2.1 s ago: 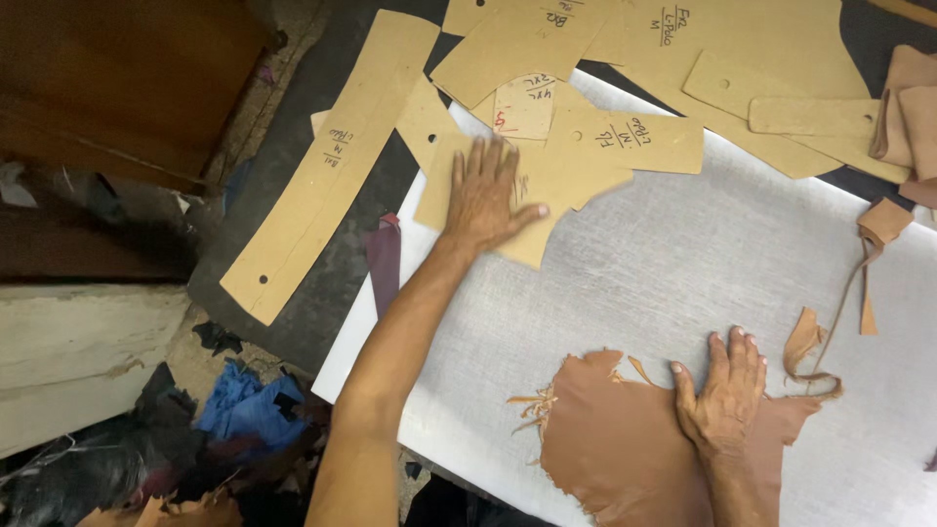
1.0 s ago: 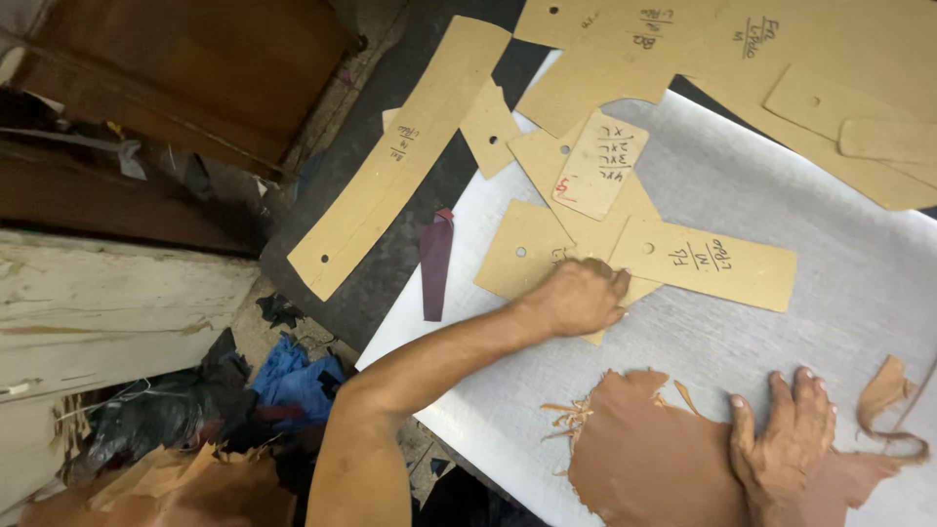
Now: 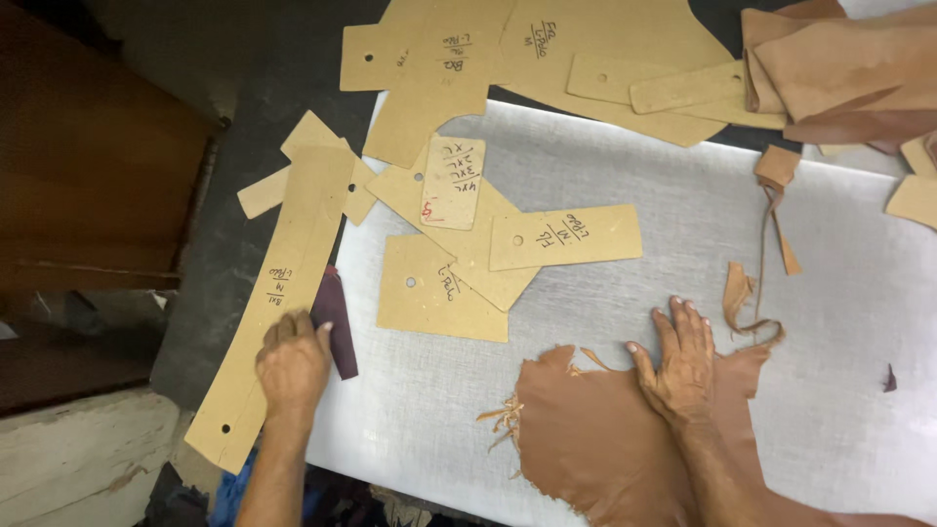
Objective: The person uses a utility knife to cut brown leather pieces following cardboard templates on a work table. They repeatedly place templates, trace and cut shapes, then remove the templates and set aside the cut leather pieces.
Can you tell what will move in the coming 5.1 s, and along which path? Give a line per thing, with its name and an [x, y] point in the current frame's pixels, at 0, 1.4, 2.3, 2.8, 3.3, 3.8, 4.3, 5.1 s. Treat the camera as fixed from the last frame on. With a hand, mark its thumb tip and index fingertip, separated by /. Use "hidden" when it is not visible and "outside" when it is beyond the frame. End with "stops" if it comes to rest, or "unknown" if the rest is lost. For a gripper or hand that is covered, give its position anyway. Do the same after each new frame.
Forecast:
tapered cardboard template marked BX2: [375, 59] hidden [672, 437] [640, 421] [636, 431] [637, 427] [649, 433] [648, 442]
white utility knife: hidden hidden hidden hidden hidden hidden outside [721, 451]
long curved cardboard strip template: [281, 293] [283, 316] stops
right hand: [629, 343]/[657, 308] [656, 355]/[672, 317] [740, 499]/[749, 471] [707, 459]/[713, 428] [702, 469]/[710, 435] [699, 467]/[708, 434] [696, 479]/[704, 440] unknown

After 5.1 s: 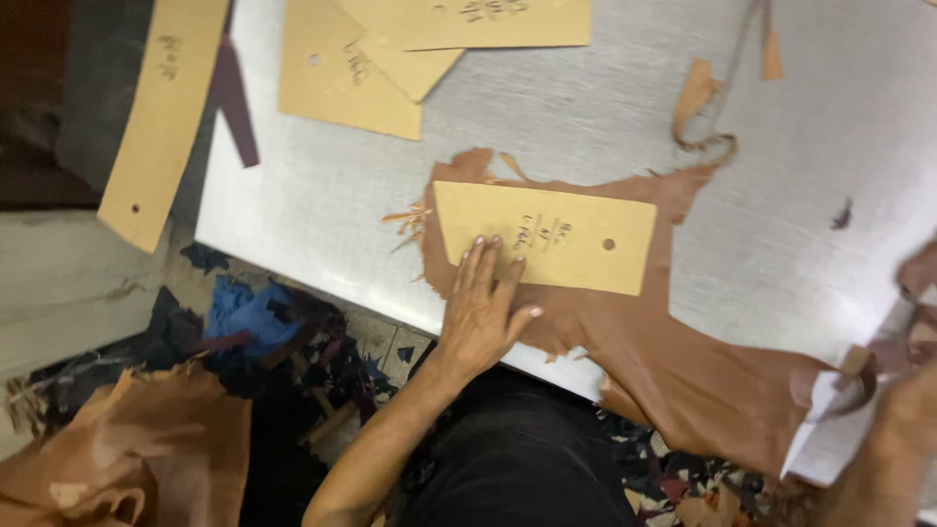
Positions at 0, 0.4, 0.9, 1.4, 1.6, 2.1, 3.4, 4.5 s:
tapered cardboard template marked BX2: [545, 237] [545, 237] [545, 237] [545, 237] [545, 237] [545, 237] [545, 237] [568, 239]
white utility knife: [621, 252] [447, 182] [586, 197] [668, 236] [661, 249] [633, 355] [467, 280] [666, 299]
left hand: [540, 312]/[518, 257] [553, 278]/[512, 215] [550, 283]/[503, 217] [622, 292]/[641, 230] [616, 289]/[643, 228] [559, 230]/[575, 229] [484, 231]/[553, 215] [494, 223]/[506, 200]

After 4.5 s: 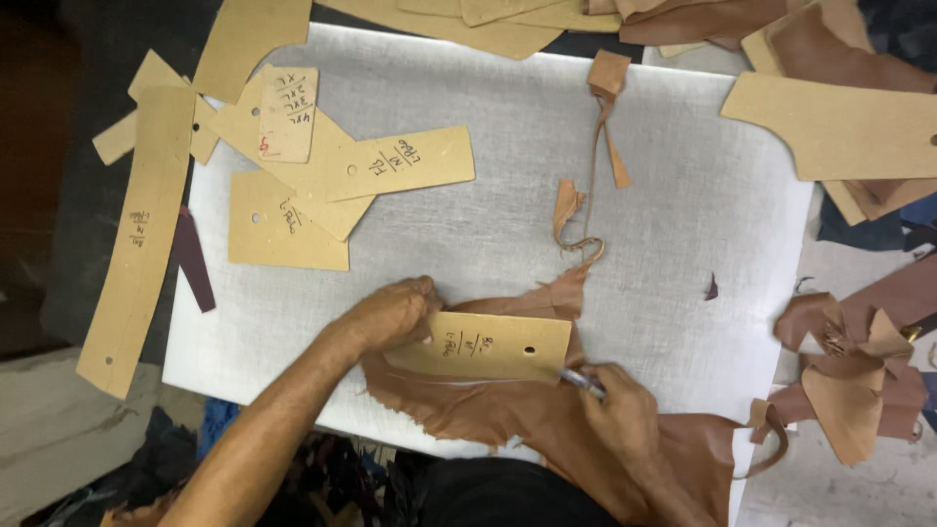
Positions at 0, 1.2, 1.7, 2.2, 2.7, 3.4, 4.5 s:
tapered cardboard template marked BX2: [480, 346] [459, 88] [414, 103] stops
large ragged brown leather hide: [549, 422] [549, 422] [574, 408] [587, 432] [587, 432] [564, 412] [537, 426]
white utility knife: [583, 382] [602, 156] [636, 131] [587, 368] [675, 355] [685, 434] hidden
cut brown leather panel: hidden [406, 88] hidden hidden hidden [402, 43] [402, 43]
long stringy leather offcut: [590, 183] [586, 216] [608, 193] [569, 232] [514, 219] [408, 301] hidden
left hand: [428, 332]/[437, 309] [367, 89]/[345, 76] [451, 276]/[448, 276] [556, 321]/[548, 282] [439, 288]/[438, 284] [409, 340]/[403, 311] [354, 385]/[349, 383]
right hand: [586, 378]/[589, 365] [582, 186]/[616, 176] [632, 154]/[634, 153] [626, 371]/[599, 356] [724, 386]/[697, 357] [693, 439]/[697, 422] [715, 362]/[719, 353]

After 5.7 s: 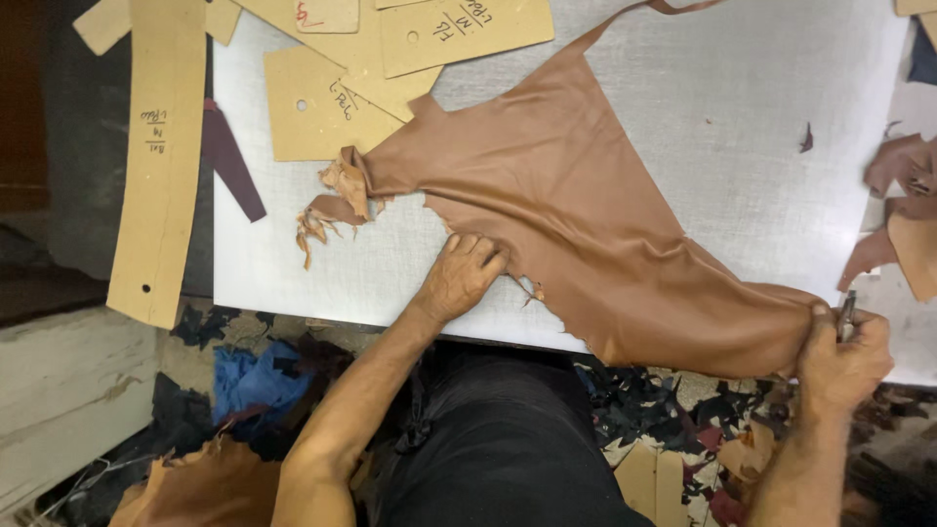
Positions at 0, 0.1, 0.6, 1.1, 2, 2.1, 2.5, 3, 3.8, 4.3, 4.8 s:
large ragged brown leather hide: [564, 205] [557, 212] [573, 239] [540, 220] [567, 233] [571, 231] [572, 233] [572, 233] [563, 241] [563, 227] [564, 255]
white utility knife: [846, 316] [824, 316] [796, 331] [839, 214] stops
left hand: [493, 273]/[505, 257] [490, 281]/[502, 271] [528, 268]/[519, 238] [658, 255]/[668, 202] [473, 177]/[458, 171] [478, 222]/[464, 221] [514, 367]/[513, 348] [606, 366]/[596, 325] [585, 393]/[583, 393] [540, 311]/[532, 296] [436, 103]/[423, 68]
right hand: [814, 318]/[830, 332] [811, 332]/[829, 346] [783, 341]/[798, 333] [585, 245]/[590, 198] [657, 104]/[702, 54] [656, 105]/[703, 53] [655, 93]/[698, 33] [717, 397]/[730, 383] [808, 378]/[802, 370] [599, 304]/[608, 253] [557, 188]/[585, 137]

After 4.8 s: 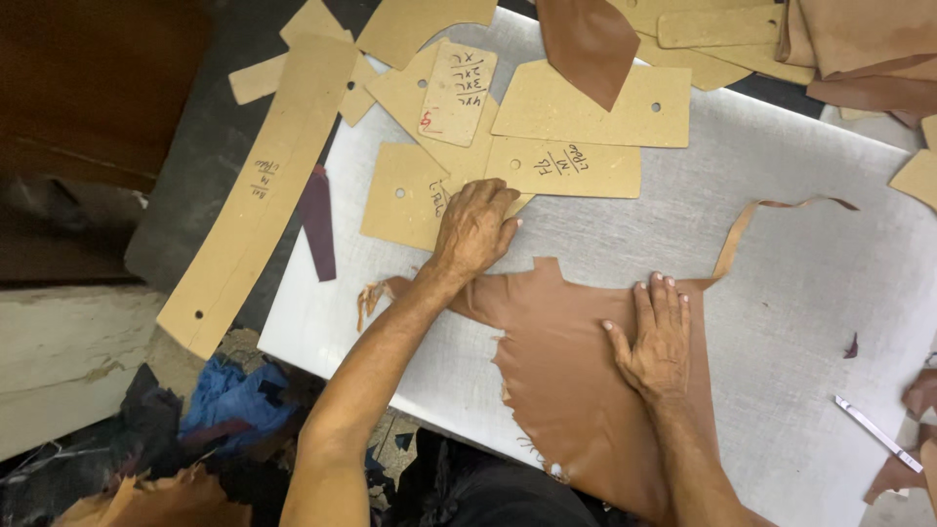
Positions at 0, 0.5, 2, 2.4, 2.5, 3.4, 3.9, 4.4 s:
tapered cardboard template marked BX2: [589, 111] [600, 113] [599, 159] stops
large ragged brown leather hide: [586, 366] [586, 366] [586, 366] [586, 366] [586, 366] [586, 366] [586, 366] [598, 403]
plain rectangular cardboard template: hidden hidden hidden hidden [877, 250] [608, 331] [601, 327] [622, 323]
rectangular cardboard template marked F/S M: [564, 167] [593, 169] [572, 200] stops
wide cardboard template with curved cutout: [918, 179] [918, 179] [918, 179] [855, 196] [845, 199] [879, 217] stops
left hand: [518, 226]/[515, 195] [559, 195]/[558, 150] [557, 372]/[553, 325] [564, 377]/[560, 330] [560, 377]/[558, 332] [503, 361]/[507, 342] [506, 363]/[509, 344] [500, 351]/[490, 351]

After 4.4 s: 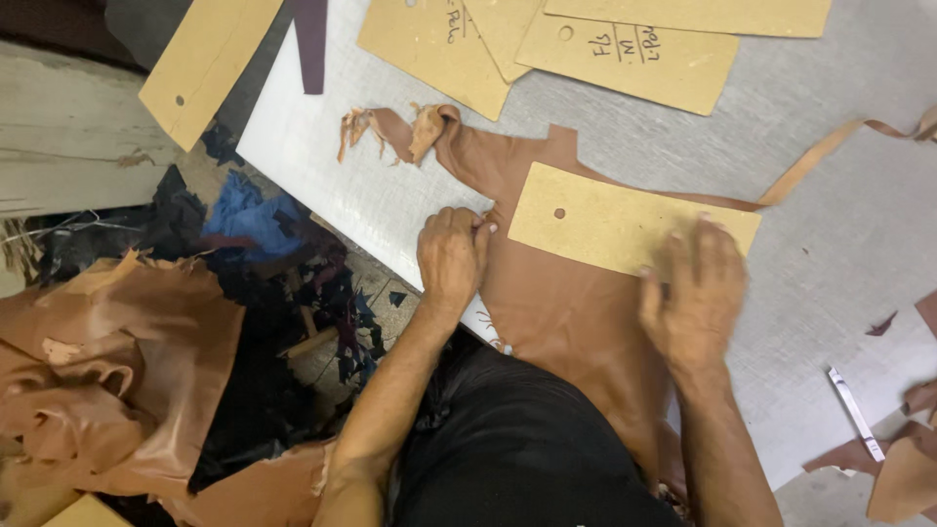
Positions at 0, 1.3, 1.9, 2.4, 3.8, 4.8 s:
large ragged brown leather hide: [578, 307] [592, 323] stops
white utility knife: [855, 414] [855, 414] [855, 414] [855, 414] [759, 224] [694, 378]
plain rectangular cardboard template: [630, 227] [615, 225] stops
left hand: [489, 226]/[478, 223] [493, 237]/[497, 208] [499, 245]/[500, 213] [501, 245]/[506, 219] [578, 261]/[578, 199] [638, 255]/[658, 244]
right hand: [639, 270]/[660, 233] [529, 245]/[523, 209] [681, 299]/[697, 279] [800, 360]/[835, 341] [781, 260]/[762, 221] [668, 380]/[691, 359]

